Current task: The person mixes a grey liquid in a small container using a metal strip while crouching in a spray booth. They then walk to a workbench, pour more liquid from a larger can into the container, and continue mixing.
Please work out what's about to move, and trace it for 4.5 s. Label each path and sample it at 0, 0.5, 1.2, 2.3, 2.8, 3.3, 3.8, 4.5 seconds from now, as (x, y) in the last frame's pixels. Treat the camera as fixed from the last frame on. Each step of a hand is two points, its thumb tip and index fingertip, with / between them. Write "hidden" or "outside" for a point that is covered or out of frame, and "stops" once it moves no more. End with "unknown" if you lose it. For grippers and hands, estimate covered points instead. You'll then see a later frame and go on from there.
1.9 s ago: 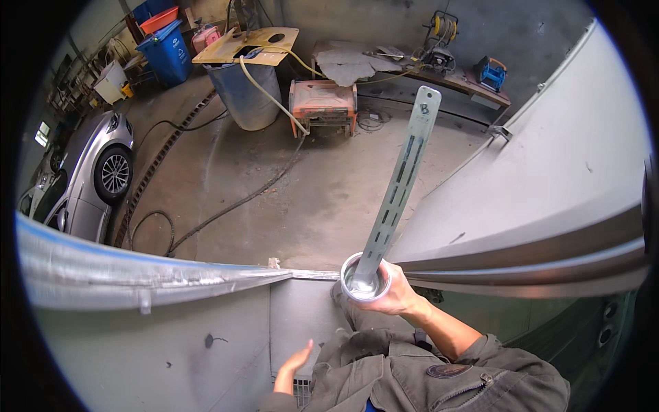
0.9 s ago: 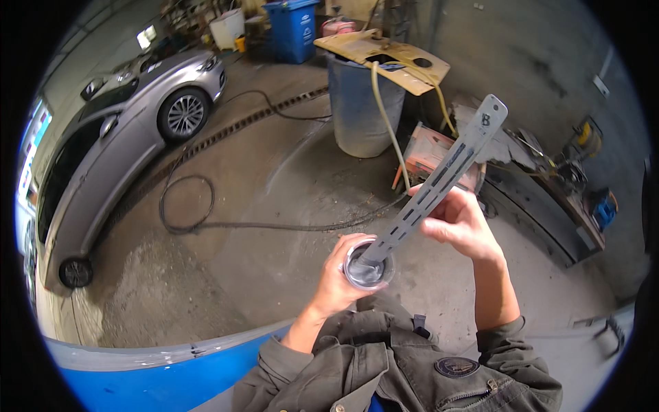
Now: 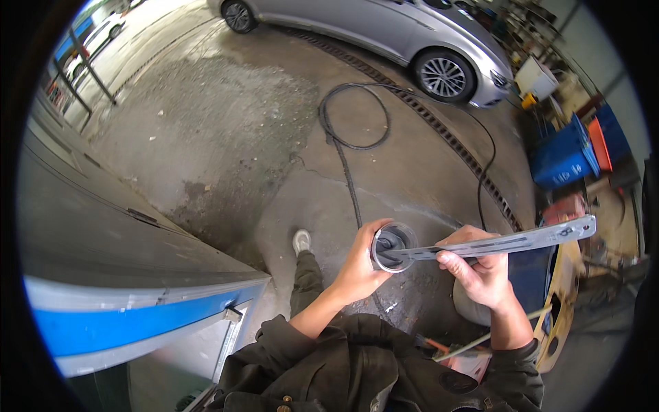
small clear cup of grey paint: (392, 248) (259, 101) (178, 40) (140, 22) (133, 24) (125, 29) (120, 34) (113, 39)
perforated metal mixing strip: (494, 245) (288, 36) (188, 5) outside (134, 8) (131, 12) (122, 21) (114, 29)
left hand: (400, 267)/(388, 223) (268, 109)/(256, 91) (188, 36)/(178, 37) (145, 20)/(139, 21) (138, 21)/(131, 25) (129, 27)/(124, 29) (124, 31)/(120, 33) (116, 37)/(113, 39)
right hand: (435, 260)/(439, 251) (258, 70)/(257, 65) (177, 19)/(174, 18) (141, 7)/(141, 8) (133, 12)/(133, 13) (126, 20)/(125, 20) (120, 25)/(119, 25) (112, 32)/(112, 32)

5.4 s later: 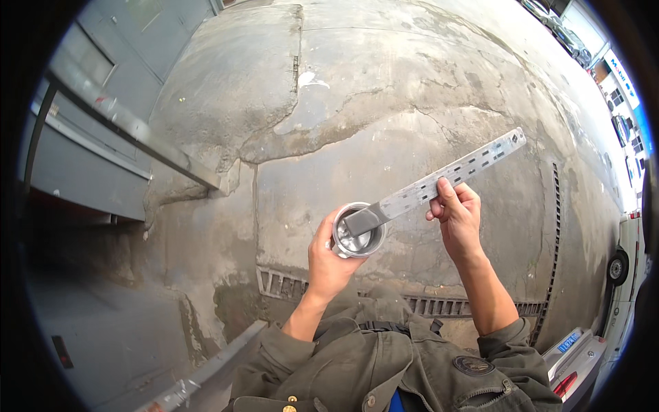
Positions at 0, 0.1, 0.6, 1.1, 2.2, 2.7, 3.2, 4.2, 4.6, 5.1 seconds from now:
small clear cup of grey paint: (358, 231) (358, 171) (352, 13) outside outside outside outside outside outside outside
perforated metal mixing strip: (438, 182) (433, 128) outside outside outside outside outside outside outside outside
left hand: (375, 248)/(351, 209) (377, 192)/(353, 151) (367, 19)/(349, 7) outside outside outside outside outside outside outside
right hand: (441, 181)/(435, 193) (437, 124)/(431, 136) outside outside outside outside outside outside outside outside

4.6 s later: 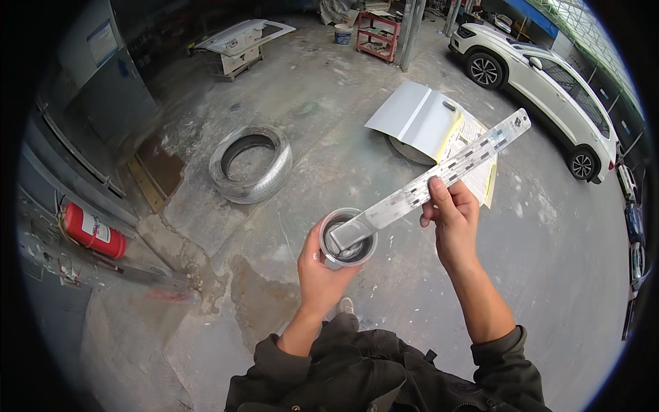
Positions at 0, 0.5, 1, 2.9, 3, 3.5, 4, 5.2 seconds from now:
small clear cup of grey paint: (348, 238) (347, 82) (308, 44) (173, 47) (171, 47) (162, 45) (158, 42) (148, 44)
perforated metal mixing strip: (432, 182) (378, 46) (322, 19) (173, 33) (171, 32) (167, 31) (162, 30) (145, 44)
left hand: (366, 257)/(337, 217) (362, 90)/(340, 74) (319, 46)/(301, 41) (178, 46)/(171, 47) (176, 46)/(169, 47) (165, 44)/(162, 44) (160, 41)/(157, 42) (150, 43)/(148, 44)
right hand: (434, 180)/(425, 192) (381, 41)/(378, 48) (324, 16)/(323, 21) (174, 34)/(175, 35) (170, 35)/(171, 36) (162, 37)/(162, 37) (158, 36)/(159, 36) (154, 37)/(154, 38)

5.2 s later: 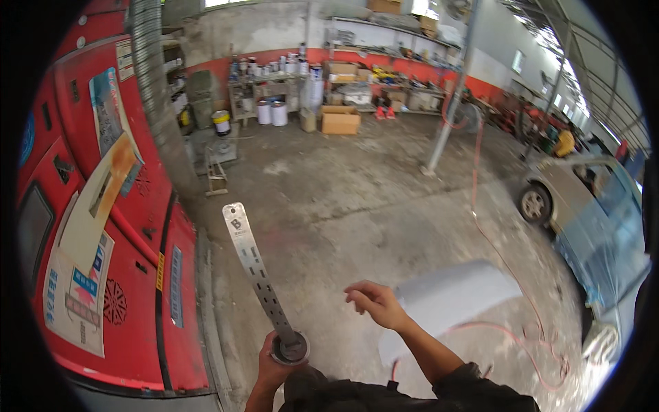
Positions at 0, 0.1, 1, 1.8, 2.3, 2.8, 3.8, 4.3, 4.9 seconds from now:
small clear cup of grey paint: (289, 349) (267, 303) (261, 114) (269, 83) (280, 75) (286, 67) (290, 73) stops
perforated metal mixing strip: (256, 276) (236, 243) (244, 105) (266, 77) (285, 72) (295, 61) stops
left hand: (311, 362)/(286, 330) (289, 321)/(265, 292) (268, 127)/(255, 121) (272, 91)/(268, 88) (282, 81)/(281, 79) (287, 73)/(287, 71) (293, 78)/(288, 76) (283, 77)/(278, 76) (285, 76)/(281, 76)
right hand: (354, 296)/(347, 293) (350, 264)/(348, 263) (345, 178)/(345, 180) (319, 142)/(319, 143) (291, 80)/(291, 81) (289, 63)/(291, 65) (294, 63)/(294, 64) stops

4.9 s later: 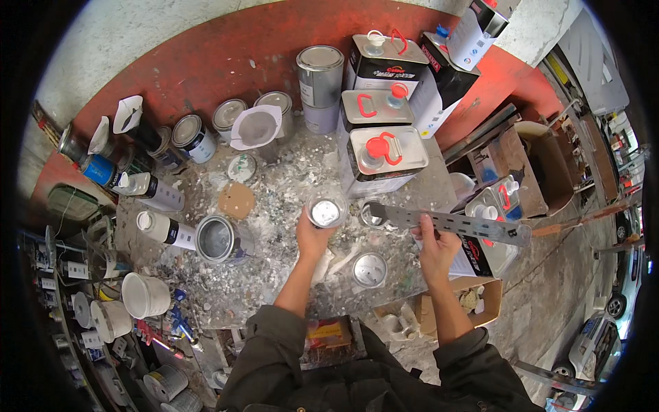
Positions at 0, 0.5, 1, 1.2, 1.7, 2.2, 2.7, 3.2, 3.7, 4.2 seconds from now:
perforated metal mixing strip: (450, 222) (461, 225) (452, 231) (436, 250) (379, 313) (377, 334) (414, 333) (374, 329) (343, 331) (314, 315)
larger clear cup of silver paint: (325, 212) (307, 256) (306, 264) (311, 268) (310, 297) (304, 307) (308, 309) (310, 310) (293, 316) (299, 355)
left hand: (339, 224)/(318, 202) (328, 264)/(301, 241) (323, 270)/(299, 247) (327, 275)/(303, 250) (324, 300)/(302, 273) (311, 306)/(295, 282) (317, 308)/(297, 284) (319, 312)/(297, 288) (304, 318)/(281, 294) (304, 356)/(294, 331)
right hand: (424, 217)/(420, 215) (444, 217)/(436, 219) (470, 236)/(458, 236) (444, 247)/(431, 248) (325, 312)/(320, 304) (321, 326)/(312, 317) (348, 328)/(343, 317) (324, 328)/(314, 321) (300, 328)/(289, 323) (301, 341)/(309, 331)

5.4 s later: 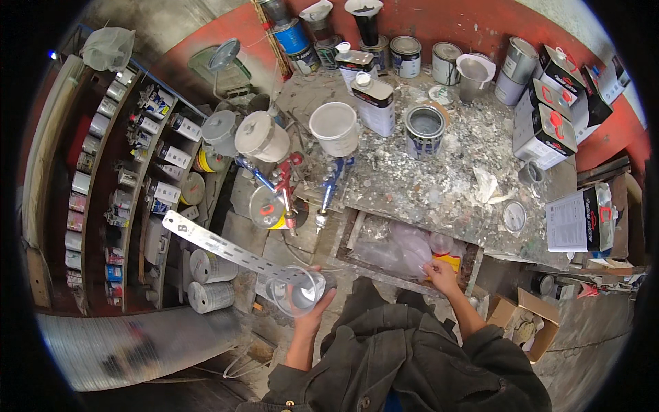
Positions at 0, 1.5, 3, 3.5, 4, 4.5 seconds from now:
perforated metal mixing strip: (235, 253) (210, 239) (444, 116) (445, 112) stops
larger clear cup of silver paint: (297, 291) (258, 274) (438, 169) (441, 166) (437, 164) (435, 161)
clear plastic bag of cups: (399, 250) (428, 240) (412, 253) stops
left hand: (334, 292)/(306, 270) (281, 276)/(257, 256) (445, 190)/(432, 156) (447, 184)/(435, 154) (442, 181)/(426, 153) (438, 184)/(418, 153)
right hand: (423, 268)/(425, 268) (428, 262)/(433, 251) (462, 310)/(462, 306) (457, 308)/(457, 306) (455, 306)/(455, 303) (455, 303)/(455, 299)

